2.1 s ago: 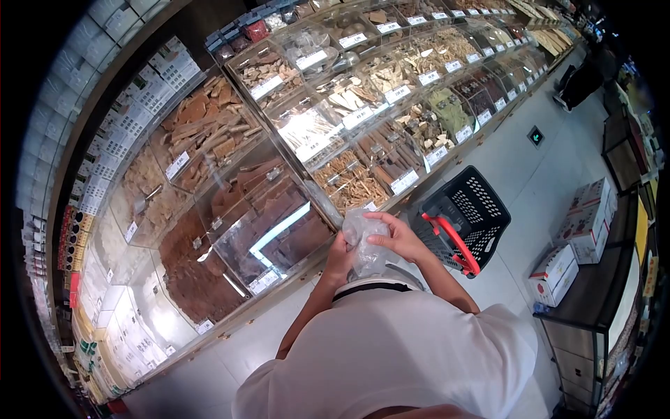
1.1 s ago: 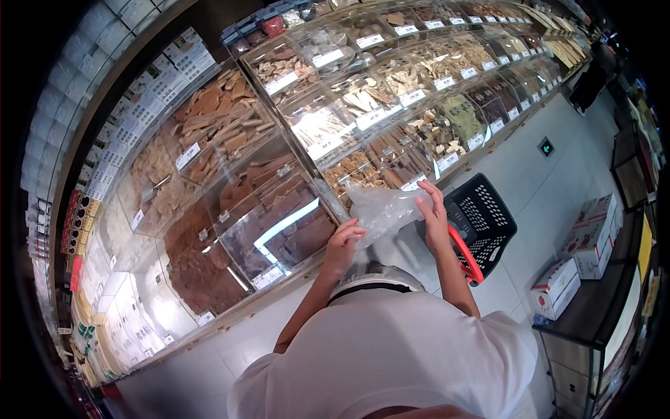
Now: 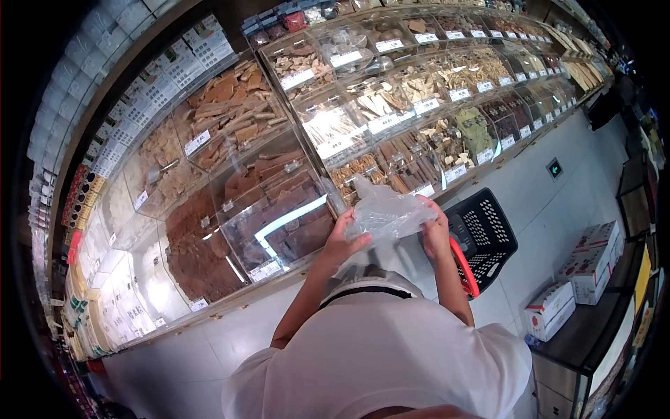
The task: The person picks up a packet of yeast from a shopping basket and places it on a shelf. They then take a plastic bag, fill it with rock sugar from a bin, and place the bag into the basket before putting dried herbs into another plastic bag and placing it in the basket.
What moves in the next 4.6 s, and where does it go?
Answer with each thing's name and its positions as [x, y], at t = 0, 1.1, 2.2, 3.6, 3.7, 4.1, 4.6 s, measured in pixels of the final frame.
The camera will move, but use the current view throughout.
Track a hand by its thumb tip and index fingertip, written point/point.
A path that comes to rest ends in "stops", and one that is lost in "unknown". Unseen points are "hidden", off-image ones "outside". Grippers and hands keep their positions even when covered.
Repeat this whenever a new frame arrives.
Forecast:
clear plastic bag: [387, 215] [393, 229] [356, 219] [344, 228] [343, 224] [355, 206] [364, 197]
clear bin lid with price label: [329, 129] [329, 129] [329, 129] [299, 78] stops
left hand: [369, 238]/[357, 212] [355, 239]/[352, 226] [324, 230]/[323, 224] [309, 236]/[309, 225] [310, 230]/[310, 220] [322, 215]/[321, 206] [333, 205]/[331, 197]
right hand: [420, 218]/[417, 199] [436, 205]/[435, 190] [401, 170]/[393, 163] [304, 67]/[308, 52] [301, 67]/[306, 52] [302, 73]/[304, 53] [323, 116]/[327, 115]

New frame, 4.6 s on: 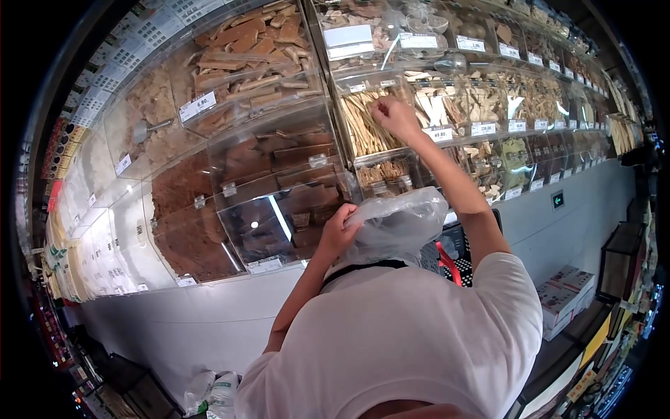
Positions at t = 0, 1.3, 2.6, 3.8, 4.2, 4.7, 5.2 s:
clear plastic bag: [396, 225] [406, 225] [403, 222] [403, 224] [402, 223] [405, 185] [410, 185]
bunch of pale dried herb sticks: hidden [376, 118] [372, 112] [378, 116] [402, 131] [429, 209] [416, 206]
left hand: [360, 224]/[358, 212] [372, 229]/[371, 219] [372, 228]/[368, 219] [371, 232]/[368, 222] [372, 228]/[368, 215] [366, 194]/[362, 187] [385, 204]/[386, 183]
right hand: [372, 109]/[377, 106] [379, 131]/[381, 113] [376, 116]/[379, 103] [379, 120]/[381, 114] [405, 134]/[401, 133] [452, 219]/[428, 201] [424, 213]/[409, 200]

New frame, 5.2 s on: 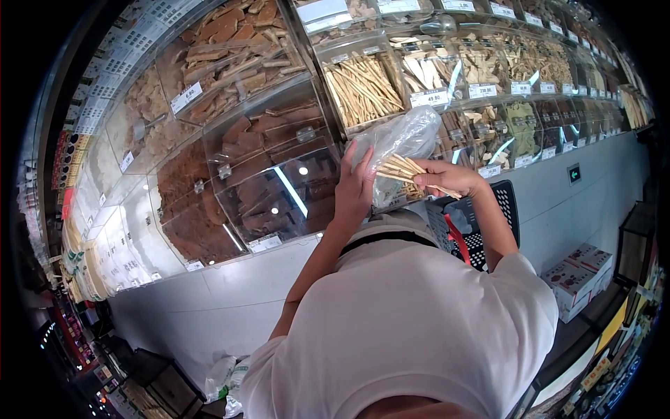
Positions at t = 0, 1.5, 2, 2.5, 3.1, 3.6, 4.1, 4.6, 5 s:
clear plastic bag: [398, 150] [398, 174] [392, 144] [400, 151] [400, 166] [400, 189] [401, 188] [404, 184] [408, 177]
clear bin lid with price label: [330, 24] [330, 24] [330, 24] [330, 24] [336, 24] [359, 79] [359, 90] stops
bunch of pale dried herb sticks: [408, 173] [407, 185] [399, 153] [407, 156] [407, 169] [410, 197] [414, 196] [415, 188] [417, 179]
left hand: [372, 171]/[371, 149] [369, 179]/[377, 164] [327, 159]/[350, 144] [329, 160]/[351, 144] [335, 166]/[357, 156] [344, 170]/[367, 165] [348, 173]/[367, 168] [344, 168]/[365, 158] [339, 161]/[360, 150]
right hand: [416, 179]/[402, 166] [406, 185]/[398, 170] [438, 142]/[434, 109] [389, 18]/[396, 0] outside [412, 103]/[412, 80] [404, 118]/[405, 85] [429, 128]/[413, 107] [452, 180]/[446, 162]

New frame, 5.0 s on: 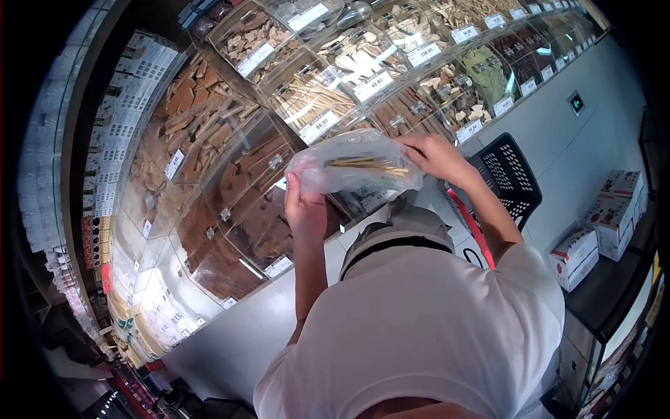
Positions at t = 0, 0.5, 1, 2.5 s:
clear plastic bag: [356, 166] [433, 195] [534, 219] [505, 188]
bunch of pale dried herb sticks: [365, 164] [437, 194] hidden hidden
left hand: [285, 176]/[303, 159] [343, 202]/[355, 184] [485, 203]/[490, 193] [504, 223]/[504, 212]
right hand: [406, 151]/[393, 137] [525, 165]/[518, 149] [593, 217]/[594, 205] [516, 202]/[514, 203]

